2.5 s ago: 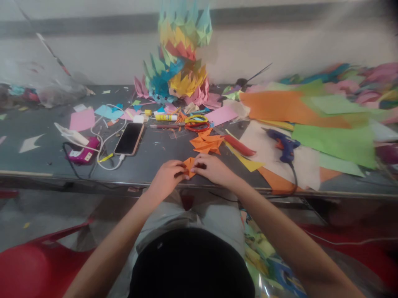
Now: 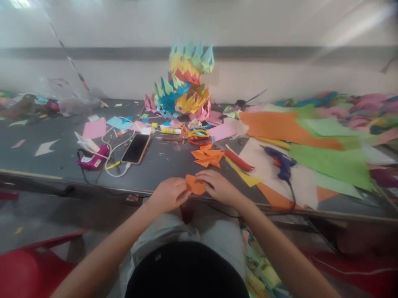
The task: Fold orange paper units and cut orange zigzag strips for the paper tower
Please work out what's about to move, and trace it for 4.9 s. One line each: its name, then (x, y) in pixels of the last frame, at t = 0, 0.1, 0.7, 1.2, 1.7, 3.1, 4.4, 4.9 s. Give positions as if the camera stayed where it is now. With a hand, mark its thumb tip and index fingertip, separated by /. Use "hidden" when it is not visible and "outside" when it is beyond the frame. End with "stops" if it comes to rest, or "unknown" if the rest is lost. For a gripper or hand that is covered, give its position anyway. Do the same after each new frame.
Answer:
orange folded paper unit: (195, 185) (194, 184) (190, 182) (191, 179) (190, 180) (191, 180) (193, 178) (193, 176)
left hand: (189, 192)/(187, 191) (188, 186)/(186, 186) (188, 190)/(188, 182) (188, 187)/(190, 183) (187, 187)/(189, 183) (187, 190)/(188, 190) (193, 186)/(192, 185) (193, 187)/(191, 185)
right hand: (204, 181)/(194, 181) (201, 186)/(193, 184) (196, 196)/(192, 191) (194, 186)/(195, 189) (193, 183)/(196, 187) (199, 186)/(196, 188) (198, 183)/(198, 186) (195, 185)/(198, 185)

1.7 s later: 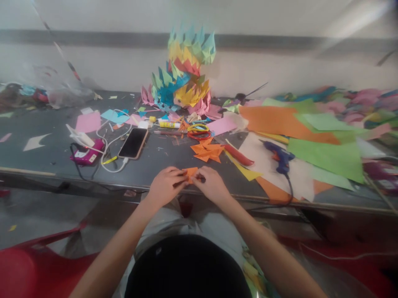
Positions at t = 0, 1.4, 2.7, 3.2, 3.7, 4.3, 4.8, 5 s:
orange folded paper unit: (190, 175) (191, 175) (193, 172) (193, 171) (193, 172) (196, 177) (194, 184) (195, 183)
left hand: (188, 182)/(189, 178) (188, 185)/(189, 185) (193, 181)/(192, 180) (194, 181)/(192, 180) (188, 177)/(194, 173) (195, 176)/(196, 168) (188, 175)/(190, 176) (188, 175)/(191, 177)
right hand: (193, 178)/(197, 182) (200, 181)/(196, 183) (199, 178)/(199, 181) (195, 180)/(199, 179) (201, 178)/(200, 177) (197, 180)/(195, 175) (198, 175)/(194, 176) (198, 174)/(194, 175)

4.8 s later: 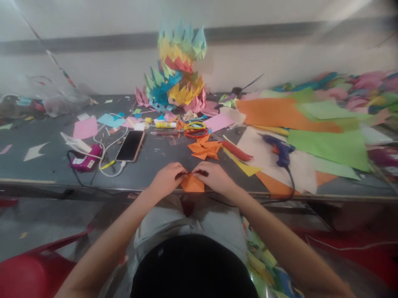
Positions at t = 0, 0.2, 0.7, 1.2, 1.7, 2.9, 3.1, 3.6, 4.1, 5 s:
orange folded paper unit: (193, 183) (193, 183) (193, 183) (200, 183) (201, 184) (197, 171) stops
left hand: (185, 175)/(188, 176) (186, 175)/(189, 176) (186, 176)/(188, 177) (185, 178)/(187, 175) (195, 178)/(194, 177) (194, 171)/(195, 170) (198, 177)/(199, 178) (200, 178)/(198, 179) (199, 179)/(199, 180) (195, 177)/(198, 172)
right hand: (196, 174)/(192, 175) (196, 173)/(192, 174) (198, 176)/(193, 175) (203, 177)/(200, 177) (207, 178)/(202, 176) (199, 187)/(192, 171) (200, 181)/(190, 166) (206, 178)/(204, 180) (204, 175)/(206, 177) (206, 175)/(208, 174)

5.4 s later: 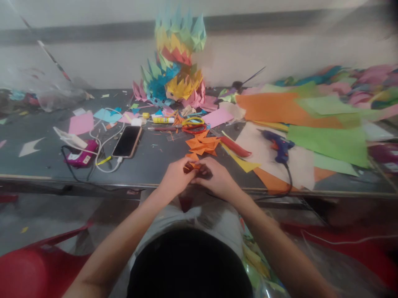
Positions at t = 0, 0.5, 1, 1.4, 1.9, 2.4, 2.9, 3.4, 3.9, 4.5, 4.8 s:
orange folded paper unit: (195, 166) (193, 177) (197, 175) (199, 174) (198, 175) (198, 176) (198, 175) (197, 174) (200, 176) (191, 176) (193, 175)
left hand: (196, 171)/(198, 165) (189, 167)/(194, 167) (190, 167)/(192, 168) (190, 166)/(193, 167) (191, 167)/(193, 169) (190, 169)/(189, 171) (190, 168)/(193, 168) (192, 166)/(190, 168) (193, 169)/(191, 169) (182, 170)/(182, 172) (188, 172)/(188, 173)
right hand: (194, 179)/(194, 167) (200, 171)/(192, 165) (198, 164)/(197, 166) (201, 163)/(195, 165) (203, 166)/(196, 168) (203, 167)/(195, 168) (200, 166)/(198, 164) (201, 167)/(201, 170) (208, 168)/(211, 174) (198, 171)/(189, 168) (195, 170)/(189, 169)

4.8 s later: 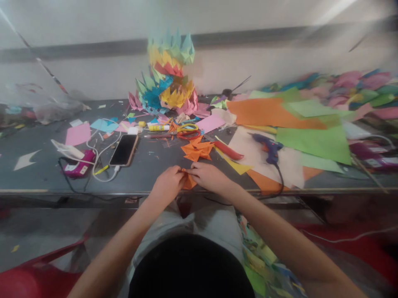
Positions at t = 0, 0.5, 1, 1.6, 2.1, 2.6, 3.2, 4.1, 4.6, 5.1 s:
left hand: (184, 177)/(184, 178) (182, 191)/(182, 181) (180, 187)/(183, 188) (186, 195)/(189, 185) (187, 205)/(190, 187) (187, 205)/(189, 188) (187, 203)/(190, 187) (190, 207)/(193, 188) (191, 206)/(192, 187) (190, 210)/(190, 189)
right hand: (191, 174)/(184, 174) (187, 174)/(182, 170) (187, 174)/(182, 170) (187, 171)/(182, 169) (188, 172)/(182, 169) (187, 172)/(182, 169) (187, 172)/(182, 169) (195, 179)/(193, 181) (192, 184)/(191, 185) (196, 187)/(191, 184)

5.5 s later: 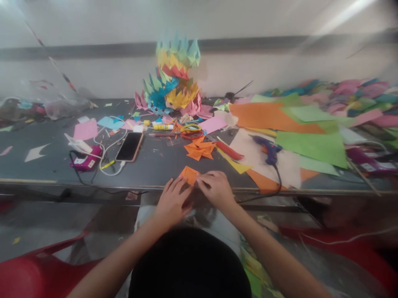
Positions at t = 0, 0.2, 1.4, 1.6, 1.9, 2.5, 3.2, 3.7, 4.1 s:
left hand: (190, 201)/(193, 186) (188, 188)/(189, 179) (178, 178)/(185, 178) (177, 180)/(185, 181) (178, 180)/(185, 182) (180, 183)/(186, 184) (180, 194)/(186, 180) (188, 183)/(187, 182) (185, 179)/(186, 182)
right hand: (199, 179)/(195, 177) (196, 171)/(194, 167) (201, 176)/(191, 177) (202, 180)/(191, 178) (202, 181)/(191, 179) (201, 182)/(190, 184) (207, 183)/(196, 181) (196, 179)/(193, 181) (193, 179)/(194, 182)

